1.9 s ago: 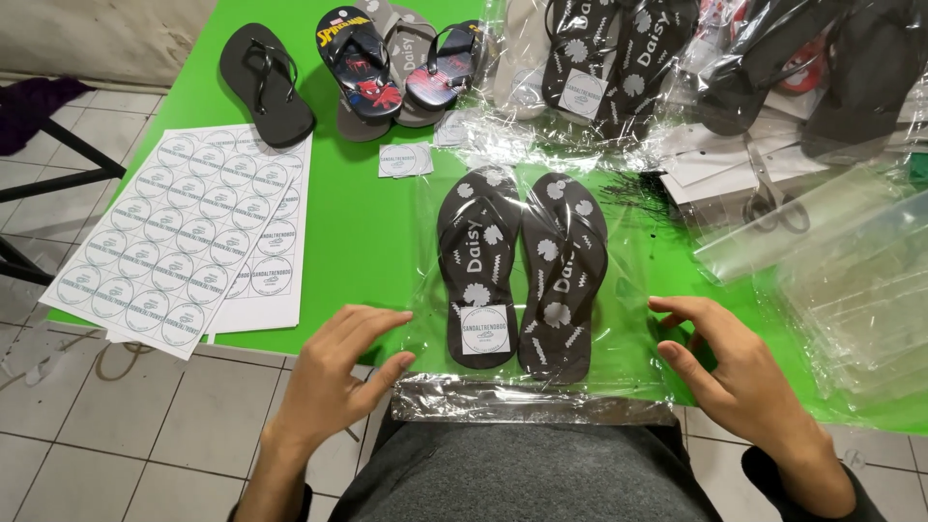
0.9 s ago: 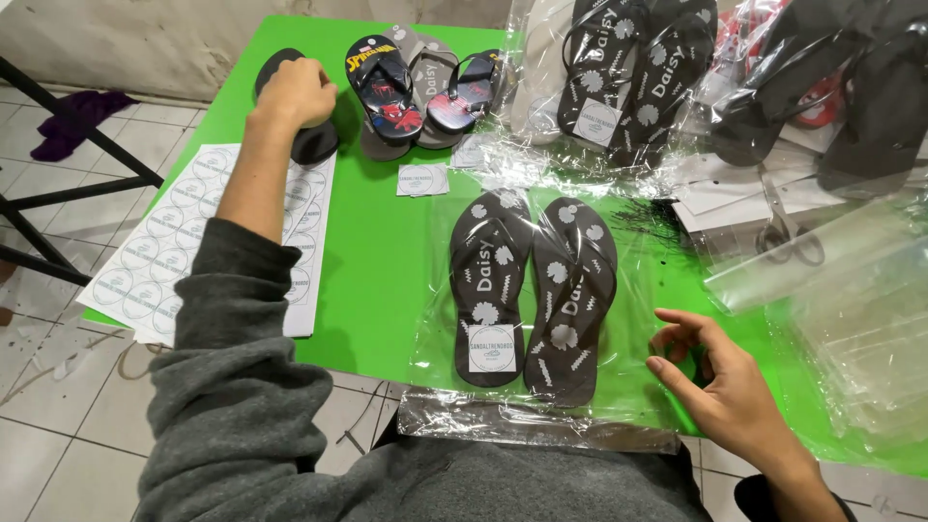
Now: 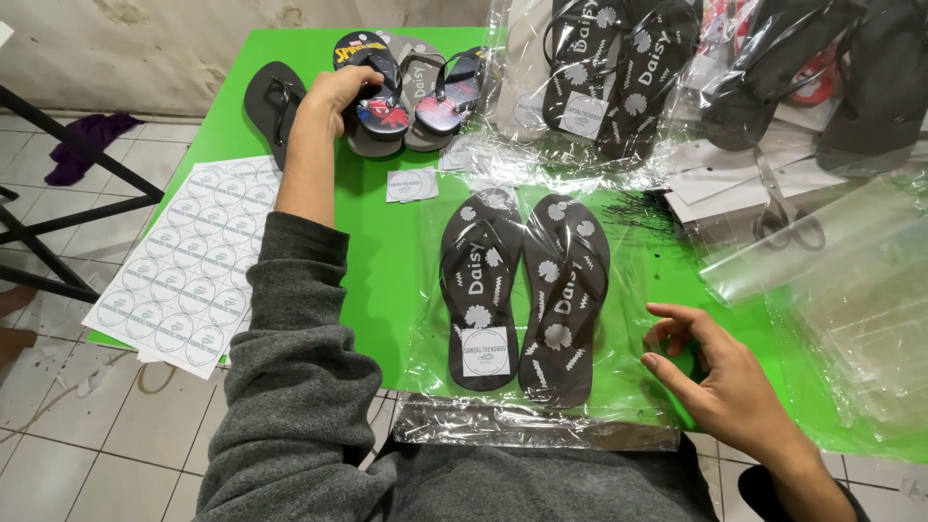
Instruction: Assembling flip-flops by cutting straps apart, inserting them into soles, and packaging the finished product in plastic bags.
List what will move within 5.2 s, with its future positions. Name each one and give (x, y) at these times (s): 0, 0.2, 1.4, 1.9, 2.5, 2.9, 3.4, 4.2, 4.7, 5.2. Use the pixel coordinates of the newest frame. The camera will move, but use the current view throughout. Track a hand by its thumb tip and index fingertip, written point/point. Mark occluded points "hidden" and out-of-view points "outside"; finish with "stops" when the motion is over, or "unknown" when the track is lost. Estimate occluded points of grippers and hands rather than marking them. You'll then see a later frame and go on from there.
Spider-Man flip-flop: (371, 84) (372, 82) (217, 130) (188, 130) stops
Spider-Man flip-flop: (454, 91) (454, 91) (454, 91) (454, 91) (458, 86) (390, 67) (296, 112) stops
gray Daisy flip-flop: (374, 139) (376, 139) (247, 105) (221, 193) stops
gray Daisy flip-flop: (419, 84) (419, 84) (419, 84) (419, 84) (423, 67) (343, 45) (237, 87) (222, 97) stops
bagged pair of dark Daisy flip-flops: (523, 297) (523, 297) (523, 297) (523, 297) (523, 297) (523, 297) (523, 297) (520, 293) (514, 291) (403, 88)
left hand: (380, 78)/(369, 84) (383, 81)/(369, 83) (229, 130)/(212, 140) (366, 84)/(315, 60) (442, 99)/(428, 99) (365, 84)/(360, 82) (270, 123)/(256, 129) (438, 245)/(415, 268) (407, 240)/(404, 253) (296, 27)/(304, 35)
right hand: (650, 361)/(647, 311) (649, 360)/(647, 310) (647, 355)/(644, 309) (647, 354)/(645, 308) (649, 354)/(645, 309) (646, 355)/(644, 309) (644, 353)/(641, 308) (644, 337)/(625, 295) (645, 328)/(617, 282) (518, 105)/(492, 51)

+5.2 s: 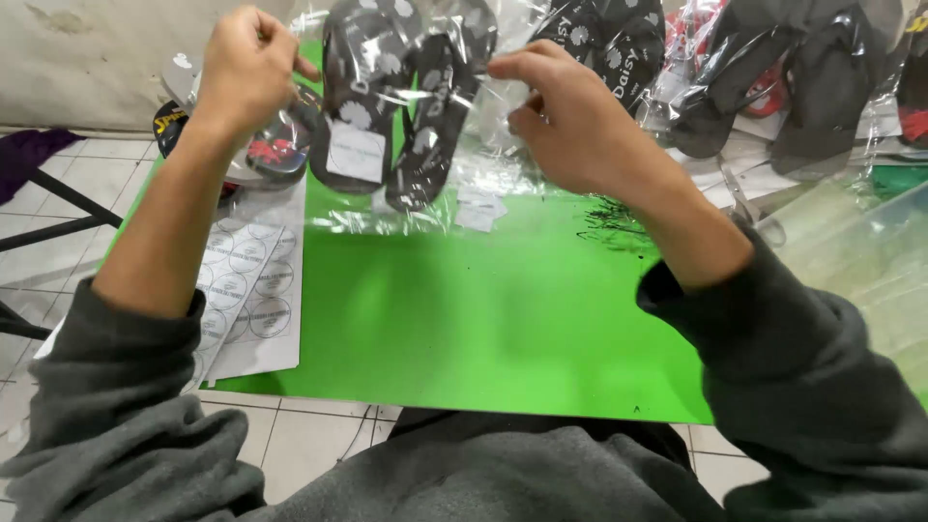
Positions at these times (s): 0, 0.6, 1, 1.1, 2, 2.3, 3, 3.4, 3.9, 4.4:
bagged pair of dark Daisy flip-flops: (402, 99) (384, 68) (400, 89) (402, 88) (408, 92) stops
left hand: (287, 38)/(295, 46) (303, 29)/(296, 23) (338, 63)/(335, 54) (353, 64)/(345, 61) (368, 100)/(359, 85) (368, 102)/(354, 86) (367, 91)/(362, 75) (404, 191)/(395, 177) (400, 213)/(401, 192) (473, 273)/(483, 240)
right hand: (517, 114)/(490, 63) (477, 71)/(447, 39) (436, 100)/(408, 91) (424, 109)/(403, 101) (460, 120)/(428, 116) (517, 97)/(502, 96) (674, 226)/(658, 205) (576, 263)/(557, 239) (522, 268)/(508, 247) (458, 418)/(426, 365)

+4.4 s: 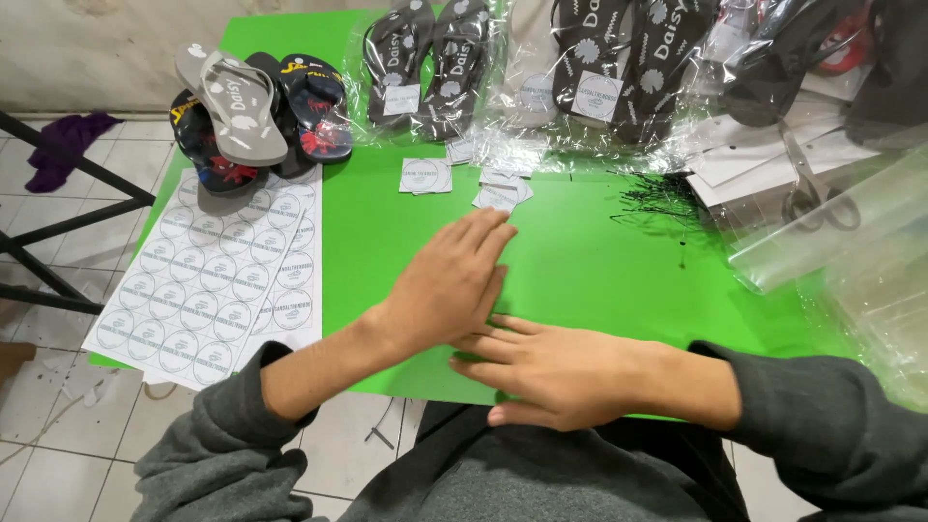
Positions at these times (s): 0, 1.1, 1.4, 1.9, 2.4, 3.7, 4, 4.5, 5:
Spider-Man flip-flop: (206, 148) (206, 148) (206, 148) (206, 148) (206, 148) (223, 161) (216, 153) (219, 147) (140, 111)
left hand: (502, 266)/(513, 229) (587, 402)/(570, 312) (499, 368)/(476, 294) (496, 413)/(490, 343) (357, 353)/(341, 284) (181, 68)/(193, 101) (183, 108)/(166, 109) (191, 121)/(175, 125) (139, 99)/(92, 83)
right hand: (488, 424)/(453, 364) (583, 357)/(573, 300) (585, 360)/(574, 295) (583, 361)/(572, 295) stops

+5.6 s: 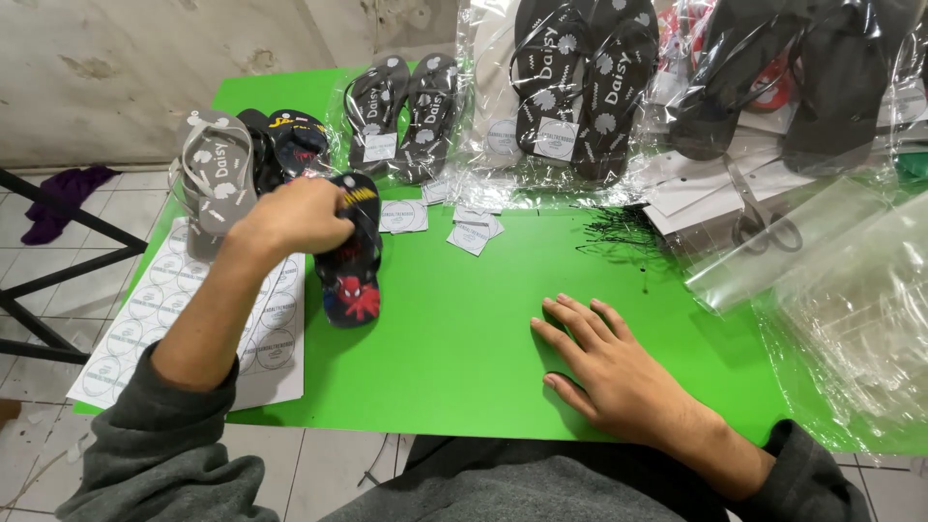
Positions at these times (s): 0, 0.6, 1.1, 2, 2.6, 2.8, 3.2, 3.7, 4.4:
Spider-Man flip-flop: (349, 249) (359, 288) (359, 288) (359, 288) (359, 288) (359, 289) (397, 305) (454, 312) (443, 338)
Spider-Man flip-flop: (300, 145) (304, 156) (303, 155) (526, 305) (546, 333) (547, 334) (584, 341) (610, 261) (581, 304)
left hand: (336, 223)/(329, 234) (288, 167)/(279, 156) (271, 149)/(265, 137) (497, 304)/(496, 290) (390, 218)/(361, 228) (384, 238)/(347, 247) (424, 261)/(402, 273) (482, 249)/(469, 252) (521, 279)/(521, 234)
right hand: (545, 380)/(534, 322) (546, 382)/(535, 325) (547, 383)/(536, 325) (558, 362)/(585, 282) (557, 359)/(565, 288) (564, 345)/(567, 285) (612, 320)/(608, 304) (618, 254)/(605, 225) (550, 298)/(535, 297)

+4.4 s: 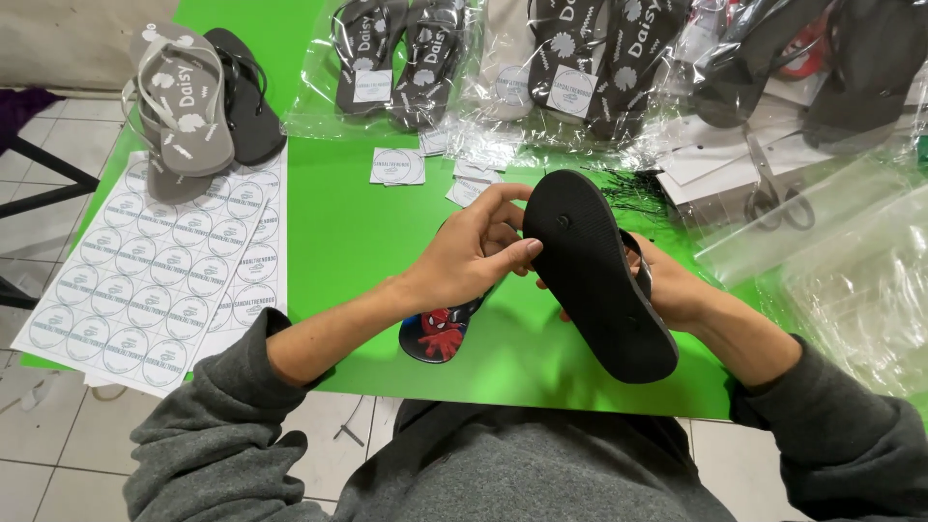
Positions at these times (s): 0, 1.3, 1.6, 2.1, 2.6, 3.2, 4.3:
Spider-Man flip-flop: (599, 276) (567, 250) (567, 250) (563, 251) (566, 258) (586, 261) (589, 310)
left hand: (537, 245)/(538, 196) (513, 210)/(519, 191) (514, 209)/(520, 190) (510, 202)/(514, 188) (520, 211)/(524, 185) (533, 251)/(555, 201) (548, 268)/(561, 241)
right hand: (570, 268)/(551, 265) (624, 241)/(600, 227) (622, 241)/(602, 228) (617, 232)/(587, 233) (597, 237)/(576, 246) (605, 242)/(568, 244) (614, 251)/(549, 283)

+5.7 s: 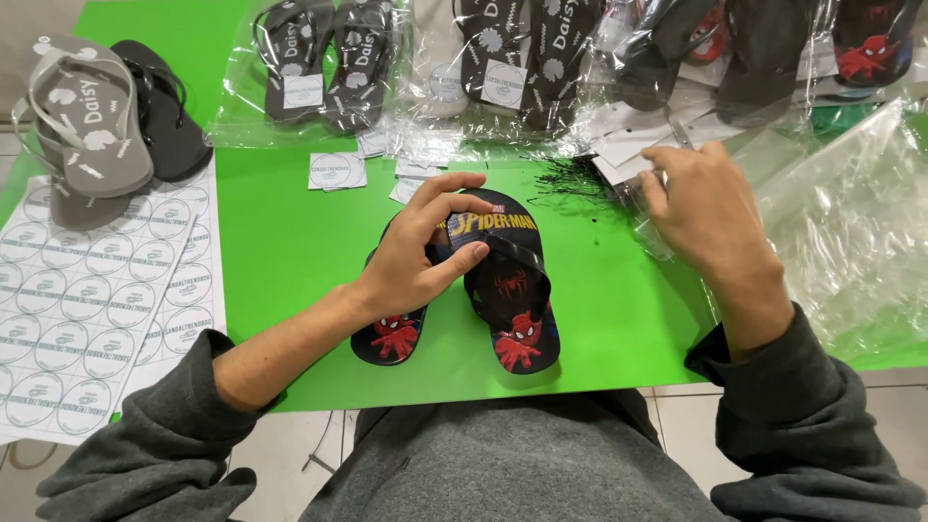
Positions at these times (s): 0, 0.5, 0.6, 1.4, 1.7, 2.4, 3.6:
Spider-Man flip-flop: (506, 281) (506, 282) (505, 283) (508, 289) (508, 293) (490, 270) (488, 267)
black-handled scissors: (680, 133) (680, 133) (680, 133) (688, 160) (679, 173) (649, 194) (565, 291)
left hand: (483, 243)/(491, 214) (483, 246)/(492, 218) (483, 245)/(494, 219) (484, 248)/(492, 225) (484, 252)/(490, 224) (467, 245)/(462, 181) (440, 202)/(449, 174)
right hand: (636, 181)/(640, 153) (634, 184)/(652, 151) (639, 183)/(671, 178) (683, 182)/(710, 178) (673, 197)/(703, 197) (646, 246)/(650, 200) (565, 314)/(566, 288)

